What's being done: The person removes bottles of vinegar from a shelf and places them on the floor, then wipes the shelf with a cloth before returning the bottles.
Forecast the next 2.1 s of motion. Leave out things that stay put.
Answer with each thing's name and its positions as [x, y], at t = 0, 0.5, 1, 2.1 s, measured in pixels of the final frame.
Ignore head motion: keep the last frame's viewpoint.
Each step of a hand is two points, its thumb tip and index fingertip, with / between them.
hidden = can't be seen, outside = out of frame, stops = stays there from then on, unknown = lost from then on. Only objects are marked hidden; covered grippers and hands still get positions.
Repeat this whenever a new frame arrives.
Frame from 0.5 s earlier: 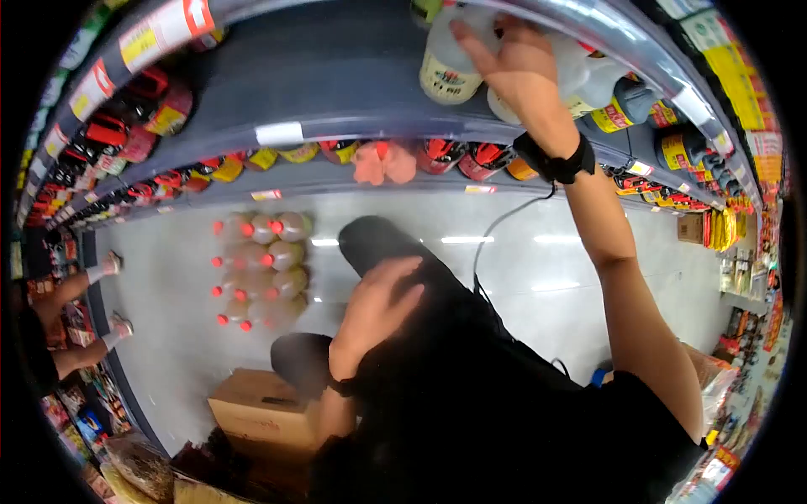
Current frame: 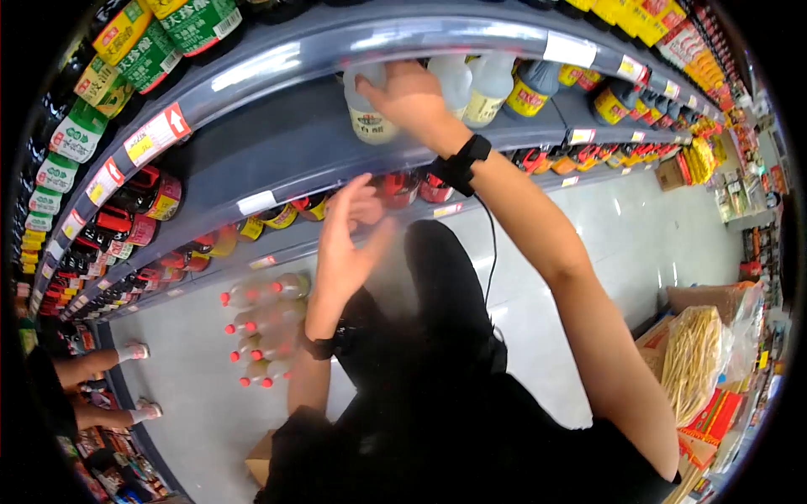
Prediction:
clear white vinegar jug with red cap: [371, 103] [371, 98] [365, 110] [510, 310]
left hand: [387, 219]/[371, 176] [397, 109]/[352, 83] [396, 130]/[360, 104] [512, 329]/[509, 310]
right hand: [361, 83]/[383, 63] [367, 85]/[393, 70] [391, 109]/[397, 90] [512, 314]/[512, 312]

